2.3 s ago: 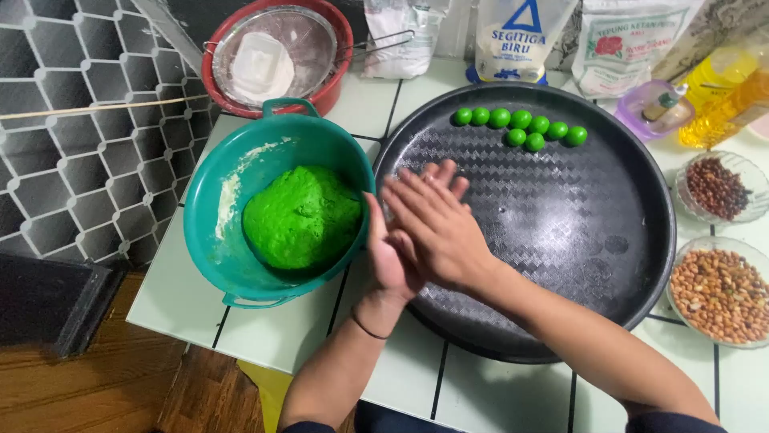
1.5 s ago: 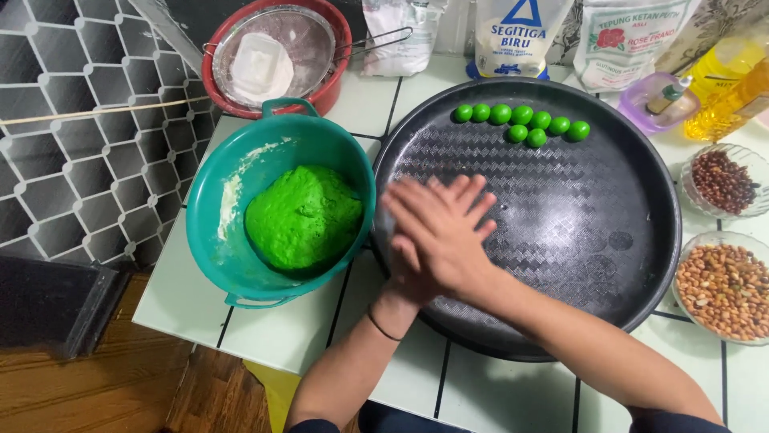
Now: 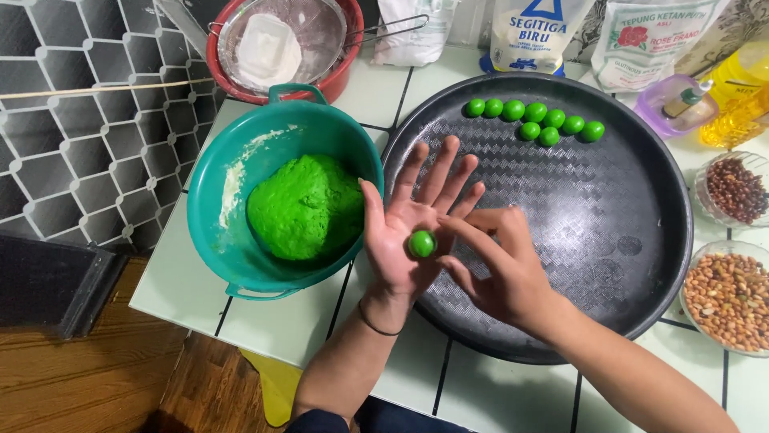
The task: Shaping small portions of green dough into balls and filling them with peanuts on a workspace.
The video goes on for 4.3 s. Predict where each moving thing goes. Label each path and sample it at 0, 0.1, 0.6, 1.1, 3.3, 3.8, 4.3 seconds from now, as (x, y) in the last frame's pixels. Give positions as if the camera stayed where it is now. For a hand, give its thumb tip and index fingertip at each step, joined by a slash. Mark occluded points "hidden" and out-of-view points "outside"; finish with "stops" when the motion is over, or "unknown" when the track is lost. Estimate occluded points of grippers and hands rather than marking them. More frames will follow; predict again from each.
small green dough ball: (422, 243) (425, 245) (418, 232) (418, 232) (404, 223) (404, 225) (412, 229)
left hand: (361, 182)/(421, 144) (364, 184)/(427, 146) (365, 179)/(421, 149) (367, 178)/(422, 148) (348, 174)/(398, 144) (351, 176)/(400, 149) (360, 177)/(408, 150)
right hand: (446, 257)/(444, 218) (431, 256)/(427, 220) (438, 254)/(425, 233) (442, 255)/(435, 239) unknown

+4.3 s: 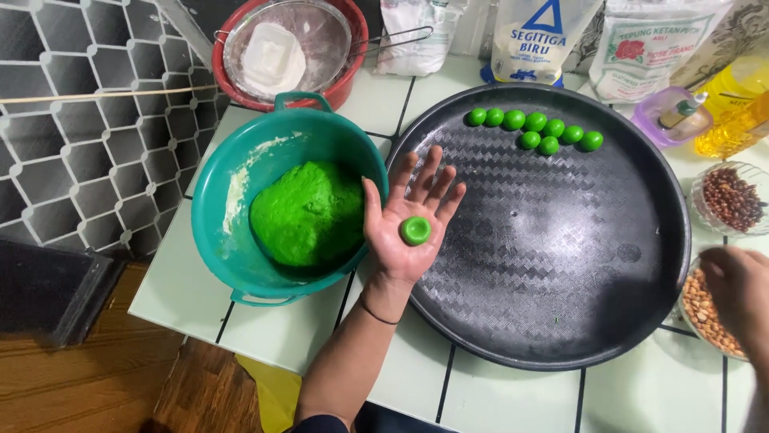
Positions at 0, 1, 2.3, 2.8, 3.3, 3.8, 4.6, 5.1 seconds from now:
left hand: (365, 178)/(413, 151) (368, 178)/(420, 156) (369, 176)/(419, 154) (356, 178)/(405, 153) (348, 174)/(407, 145) (364, 167)/(424, 143) (370, 164)/(422, 144) (375, 162)/(421, 145)
right hand: (685, 259)/(679, 246) (436, 229)/(423, 217) (423, 230)/(416, 221) (408, 230)/(410, 218) (422, 220)/(420, 204) (411, 225)/(420, 206) stops

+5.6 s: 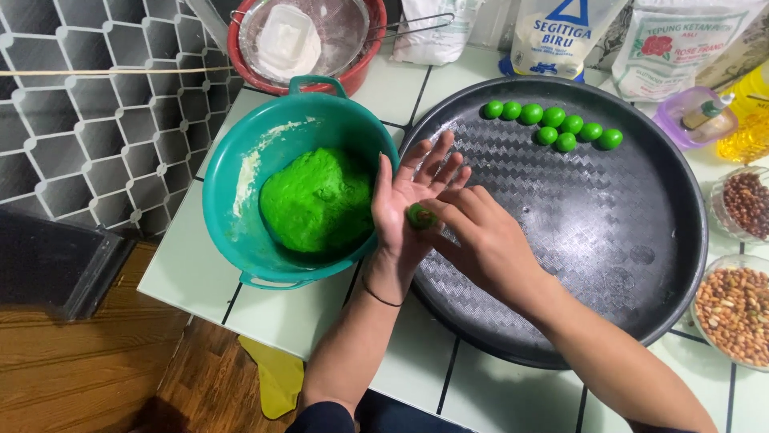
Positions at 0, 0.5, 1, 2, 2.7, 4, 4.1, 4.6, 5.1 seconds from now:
small green dough ball: (419, 215) (423, 213) (426, 215) (426, 214) (429, 214) stops
left hand: (382, 156)/(428, 142) (394, 161)/(441, 147) (390, 158)/(435, 145) (390, 160)/(435, 147) (387, 158)/(430, 144) (409, 162)/(453, 151) (408, 162)/(452, 150) (412, 164)/(461, 158) (406, 164)/(454, 156)
right hand: (427, 232)/(425, 207) (433, 220)/(432, 205) (440, 221)/(438, 205) (444, 216)/(442, 211) (451, 215)/(450, 208) (433, 220)/(437, 212) (434, 219)/(443, 212) (434, 220)/(436, 210) (447, 217)/(445, 212)

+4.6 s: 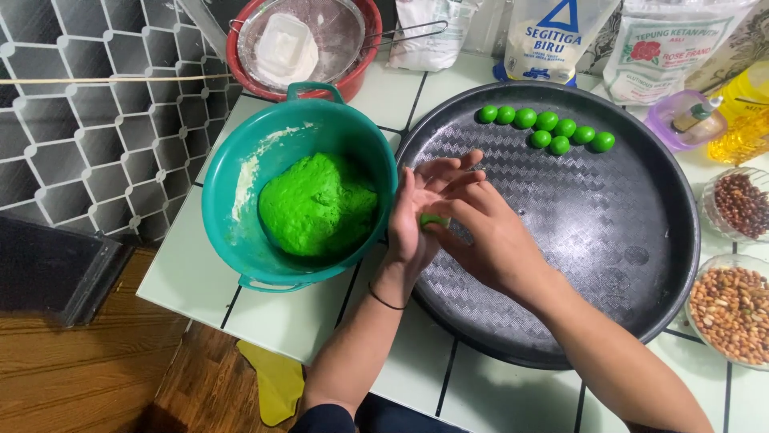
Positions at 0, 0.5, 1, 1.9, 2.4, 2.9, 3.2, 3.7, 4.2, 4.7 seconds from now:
left hand: (406, 167)/(454, 160) (399, 166)/(447, 158) (400, 166)/(448, 157) (388, 166)/(432, 155) (393, 169)/(437, 157) (393, 169)/(437, 158) (401, 172)/(445, 161) (394, 169)/(435, 157) (408, 174)/(435, 165) (404, 175)/(435, 166)
right hand: (428, 222)/(429, 212) (441, 219)/(438, 213) (438, 221)/(442, 212) (452, 226)/(441, 221) (448, 235)/(440, 232) (449, 239)/(439, 231) (452, 229)/(433, 216) (462, 232)/(448, 210) (445, 266)/(445, 218) (456, 258)/(452, 212)

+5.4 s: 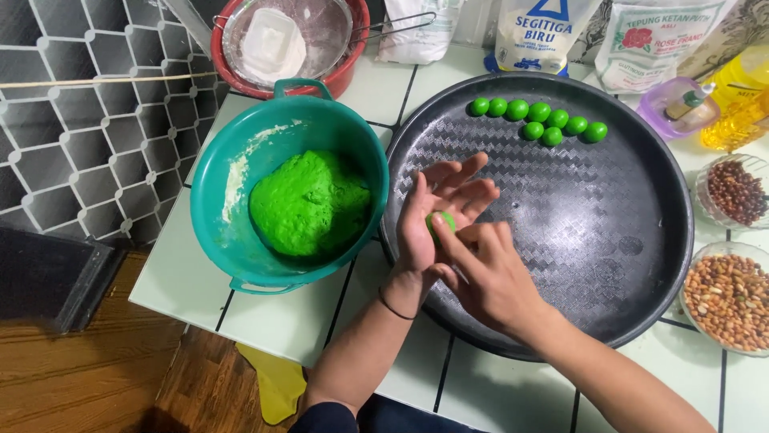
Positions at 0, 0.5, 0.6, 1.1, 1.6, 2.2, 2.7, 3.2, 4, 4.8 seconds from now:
small green dough ball: (441, 224) (446, 233) (442, 236) (442, 225) (441, 225) (439, 224) (437, 223) (437, 225) (438, 225) (456, 215)
left hand: (417, 176)/(450, 168) (435, 177)/(476, 170) (432, 176)/(472, 169) (425, 170)/(458, 164) (431, 173)/(469, 168) (421, 171)/(459, 164) (411, 167)/(449, 160) (407, 166)/(446, 159) (403, 166)/(441, 158) (402, 168)/(452, 153)
right hand: (443, 263)/(440, 224) (455, 231)/(451, 216) (452, 232)/(448, 221) (452, 229)/(447, 228) (445, 229)/(437, 224) (448, 229)/(442, 222) (450, 228)/(446, 219) (456, 229)/(453, 222) (462, 228)/(460, 220) (449, 234)/(447, 212)

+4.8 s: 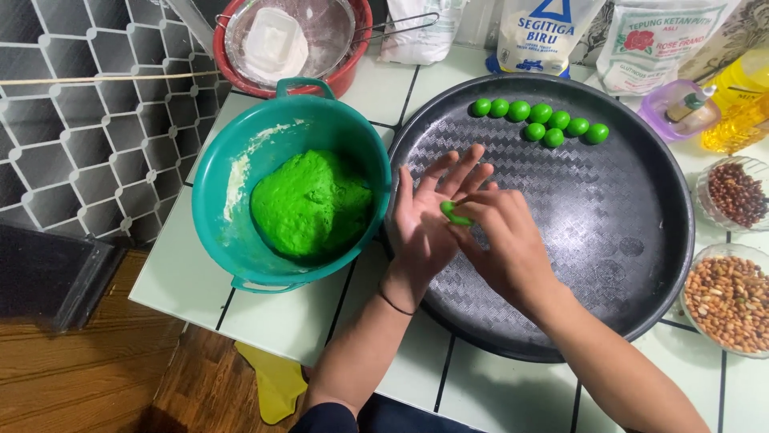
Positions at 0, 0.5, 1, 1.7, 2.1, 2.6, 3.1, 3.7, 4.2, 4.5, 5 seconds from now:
small green dough ball: (457, 214) (458, 234) (474, 247) (467, 252) (460, 252) (467, 233) (524, 254) (531, 252) (530, 247) (529, 239) (556, 258)
left hand: (403, 166)/(453, 152) (404, 185)/(460, 156) (429, 208)/(483, 172) (438, 223)/(481, 183) (435, 218)/(483, 190) (425, 173)/(479, 153) (483, 182)/(545, 171) (490, 193)/(543, 175) (505, 199)/(561, 186) (493, 180)/(553, 169) (516, 187)/(567, 174)
right hand: (450, 233)/(448, 210) (496, 239)/(487, 181) (548, 233)/(531, 159) (525, 247)/(505, 168) (498, 259)/(480, 183) (611, 241)/(598, 184) (604, 244)/(584, 185) (619, 241)/(612, 176) (607, 239)/(605, 177) (679, 253)/(677, 186) (636, 262)/(620, 179)

